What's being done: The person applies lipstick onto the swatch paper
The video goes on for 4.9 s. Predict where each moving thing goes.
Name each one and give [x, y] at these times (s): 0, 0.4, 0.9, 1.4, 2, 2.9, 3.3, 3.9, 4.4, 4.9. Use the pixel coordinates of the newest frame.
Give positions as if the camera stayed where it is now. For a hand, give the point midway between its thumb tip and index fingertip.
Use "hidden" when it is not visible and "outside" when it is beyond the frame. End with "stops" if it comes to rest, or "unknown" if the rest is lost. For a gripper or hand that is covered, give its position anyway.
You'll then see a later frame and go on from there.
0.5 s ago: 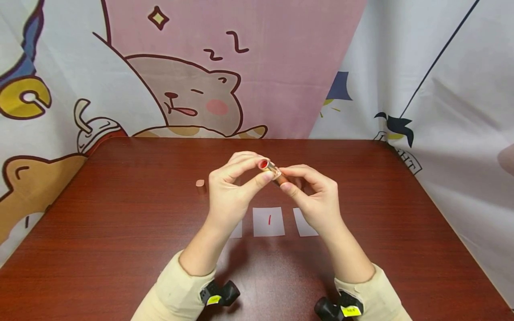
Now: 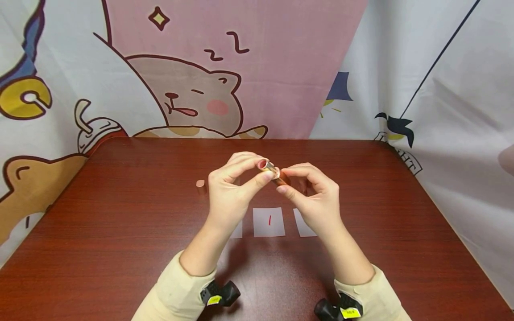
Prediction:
left hand: [275, 168] [274, 168] [273, 168] [275, 168] [276, 167] [245, 149] [226, 143] [211, 147] [206, 155] [206, 167]

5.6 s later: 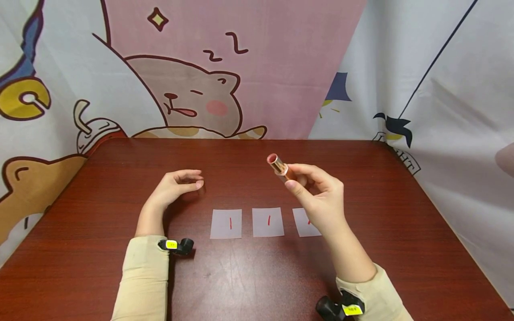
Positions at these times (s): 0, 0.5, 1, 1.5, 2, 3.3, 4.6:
rose-gold lipstick cap: [201, 187] [200, 187] [201, 187] [201, 185] [201, 176] [207, 153] [214, 150]
left hand: [206, 180] [207, 183] [207, 184] [207, 182] [208, 173] [210, 148] [215, 144]

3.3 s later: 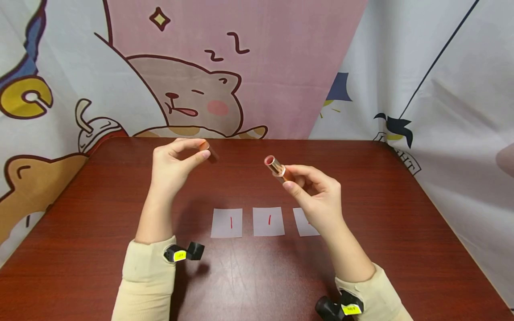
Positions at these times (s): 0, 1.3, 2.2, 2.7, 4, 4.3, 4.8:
rose-gold lipstick tube: [279, 171] [276, 173] [274, 175] stops
rose-gold lipstick cap: [209, 152] [217, 148] [228, 154] [235, 156] [248, 162] [249, 162] [252, 164]
left hand: [211, 147] [217, 143] [227, 149] [235, 152] [250, 157] [250, 157] [255, 159]
right hand: [290, 177] [287, 179] [285, 180] [284, 181] [281, 183] stops

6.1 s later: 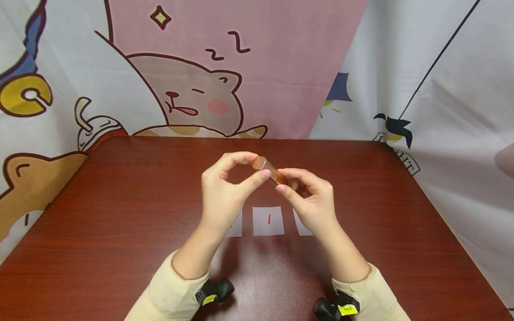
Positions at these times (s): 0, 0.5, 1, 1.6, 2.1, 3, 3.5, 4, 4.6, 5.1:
rose-gold lipstick tube: [279, 180] [284, 179] [300, 176] [313, 174] [317, 176] [316, 188] [314, 192] stops
rose-gold lipstick cap: [266, 167] [272, 165] [293, 163] [311, 161] [320, 164] [320, 176] [319, 181] stops
left hand: [268, 165] [273, 165] [297, 161] [317, 159] [326, 162] [327, 174] [326, 179] [325, 182] [325, 182] [318, 181]
right hand: [284, 180] [288, 179] [307, 180] [317, 177] [324, 177] [324, 188] [322, 193] [321, 195] [321, 195] [329, 194]

